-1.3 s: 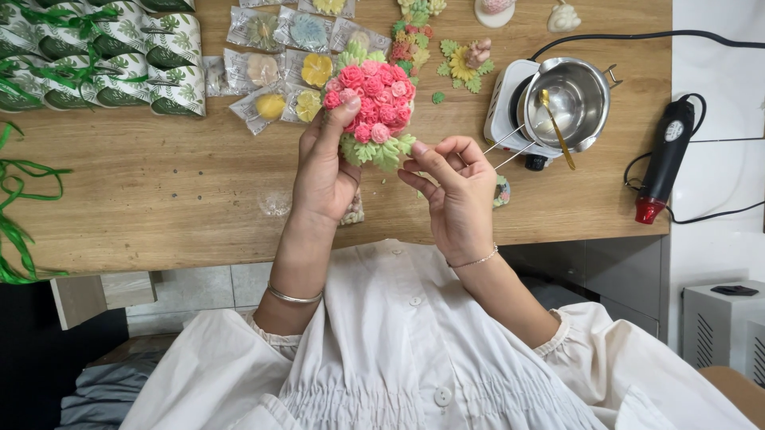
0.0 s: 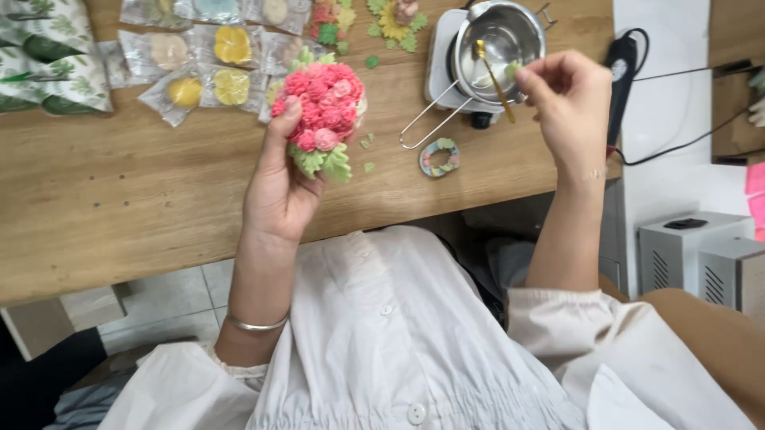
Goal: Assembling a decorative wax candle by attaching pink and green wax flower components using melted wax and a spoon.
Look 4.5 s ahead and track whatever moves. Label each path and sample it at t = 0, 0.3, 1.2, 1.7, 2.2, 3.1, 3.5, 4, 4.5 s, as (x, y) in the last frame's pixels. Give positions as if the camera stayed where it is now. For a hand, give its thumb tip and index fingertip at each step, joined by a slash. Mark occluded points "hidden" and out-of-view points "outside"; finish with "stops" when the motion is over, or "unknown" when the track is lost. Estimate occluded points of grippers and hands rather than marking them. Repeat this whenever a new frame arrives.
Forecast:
pink flower wax candle: (320, 112) (303, 116) (323, 84) (315, 76) (321, 81) (323, 78) stops
small green wax leaf: (514, 72) (505, 66) (472, 47) (358, 116) (356, 120) (360, 124) stops
left hand: (289, 110)/(307, 92) (274, 114)/(289, 96) (292, 86)/(303, 70) (279, 79)/(295, 66) (291, 81)/(302, 63) (305, 82)/(300, 57) (311, 82)/(303, 57) stops
right hand: (516, 71)/(521, 74) (510, 51)/(506, 48) (492, 50)/(484, 53) (377, 116)/(373, 120) (375, 116)/(368, 121) (377, 117)/(372, 126) stops

